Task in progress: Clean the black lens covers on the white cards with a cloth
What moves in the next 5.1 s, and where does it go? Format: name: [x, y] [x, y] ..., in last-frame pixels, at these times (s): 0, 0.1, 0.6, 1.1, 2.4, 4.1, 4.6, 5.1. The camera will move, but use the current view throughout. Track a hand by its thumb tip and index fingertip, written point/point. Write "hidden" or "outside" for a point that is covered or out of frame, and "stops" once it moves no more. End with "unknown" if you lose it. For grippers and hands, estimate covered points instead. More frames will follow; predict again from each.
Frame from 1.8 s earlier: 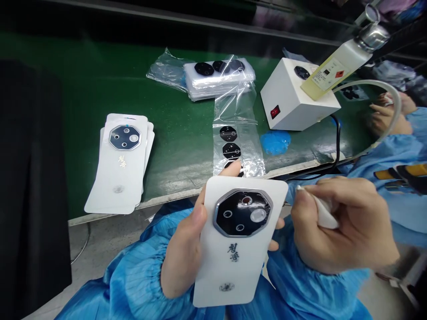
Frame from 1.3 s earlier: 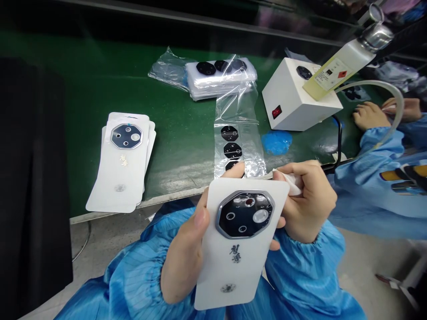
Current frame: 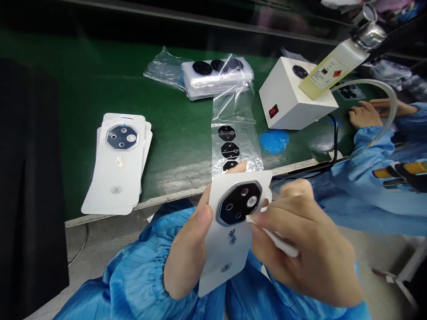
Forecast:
white card with camera module: [231, 234] [231, 231] hidden hidden [192, 214] [206, 228] [208, 229] [212, 231]
white cleaning cloth: [279, 240] [267, 235] [256, 227] [262, 229] [261, 155] stops
right hand: [257, 220]/[256, 221] [242, 216]/[240, 217] [235, 209]/[233, 215] [247, 208]/[243, 218] [237, 166]/[237, 160] unknown

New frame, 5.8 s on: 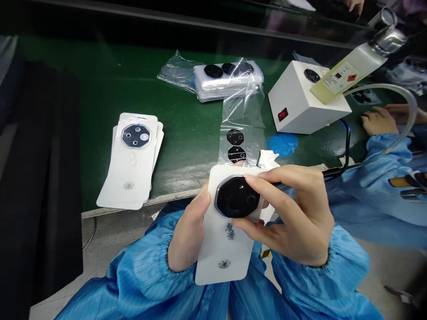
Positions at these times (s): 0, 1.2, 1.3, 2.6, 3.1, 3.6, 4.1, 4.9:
white card with camera module: [230, 227] [234, 225] [234, 225] [234, 228] [237, 228] [237, 230] [242, 236] [244, 239]
black octagonal lens cover: [238, 197] [241, 196] [241, 196] [239, 200] [241, 202] [241, 205] [245, 205] [245, 207]
left hand: [213, 183]/[240, 167] [228, 196]/[237, 163] [229, 197]/[237, 164] [226, 203]/[236, 183] [225, 213]/[248, 192] [227, 213]/[248, 193] [228, 209]/[243, 191] [229, 211]/[246, 187]
right hand: [235, 211]/[248, 184] [239, 210]/[250, 181] [240, 210]/[251, 182] [238, 218]/[251, 181] [241, 218]/[251, 182] [240, 220]/[251, 184] [281, 207]/[287, 158] [266, 194]/[257, 174]

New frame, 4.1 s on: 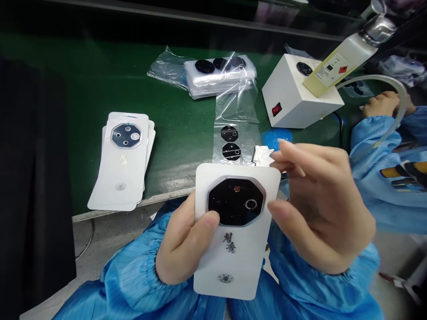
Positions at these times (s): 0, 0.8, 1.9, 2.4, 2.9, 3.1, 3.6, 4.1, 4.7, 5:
white card with camera module: [232, 233] [232, 235] [233, 241] [233, 240] [234, 238] [233, 237] [232, 234] [237, 246] [230, 248] [210, 231]
black octagonal lens cover: [236, 202] [235, 203] [231, 201] [230, 204] [234, 204] [234, 203] [229, 194] [230, 193] [226, 219] [204, 198]
left hand: [218, 206]/[234, 188] [219, 209]/[236, 183] [229, 223]/[244, 232] [228, 228]/[224, 246] [230, 227]/[236, 232] [230, 223]/[233, 230] [229, 214]/[236, 214] [223, 200]/[239, 202] [222, 197]/[216, 219] [198, 175]/[191, 196]
right hand: [269, 202]/[273, 151] [254, 189]/[246, 169] [252, 201]/[260, 215] [251, 207]/[261, 218] [234, 229]/[241, 225] [234, 226]/[243, 227] [233, 216]/[242, 223] [250, 193]/[250, 219] [236, 204]/[244, 218] [213, 199]/[214, 206]

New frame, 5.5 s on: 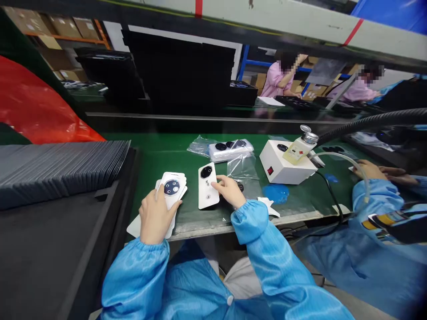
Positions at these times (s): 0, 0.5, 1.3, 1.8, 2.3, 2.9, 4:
white card with camera module: [168, 197] [194, 203] [251, 246] [256, 245] [256, 248] [254, 252] [249, 258]
blue protective film: [171, 187] [198, 189] [256, 221] [269, 227] [266, 225] [262, 223] [264, 236]
left hand: [178, 199]/[163, 184] [207, 207]/[180, 181] [251, 234]/[249, 216] [255, 242]/[256, 223] [257, 241]/[258, 224] [256, 236]/[256, 221] [258, 244]/[257, 223]
right hand: [212, 183]/[213, 182] [212, 194]/[216, 178] [265, 222]/[262, 212] [279, 219]/[280, 222] [275, 219]/[276, 223] [267, 229]/[265, 234] [276, 235]/[267, 237]

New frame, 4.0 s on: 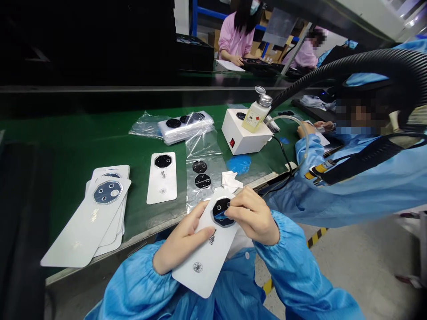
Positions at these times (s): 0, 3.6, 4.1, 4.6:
white card with camera module: [210, 240] [212, 245] [175, 222] [188, 230]
left hand: [218, 225]/[218, 201] [213, 241]/[197, 205] [176, 209]/[163, 191] [188, 219]/[177, 200]
right hand: [233, 210]/[225, 216] [243, 210]/[242, 192] [230, 175]/[228, 173] [224, 174]/[226, 175]

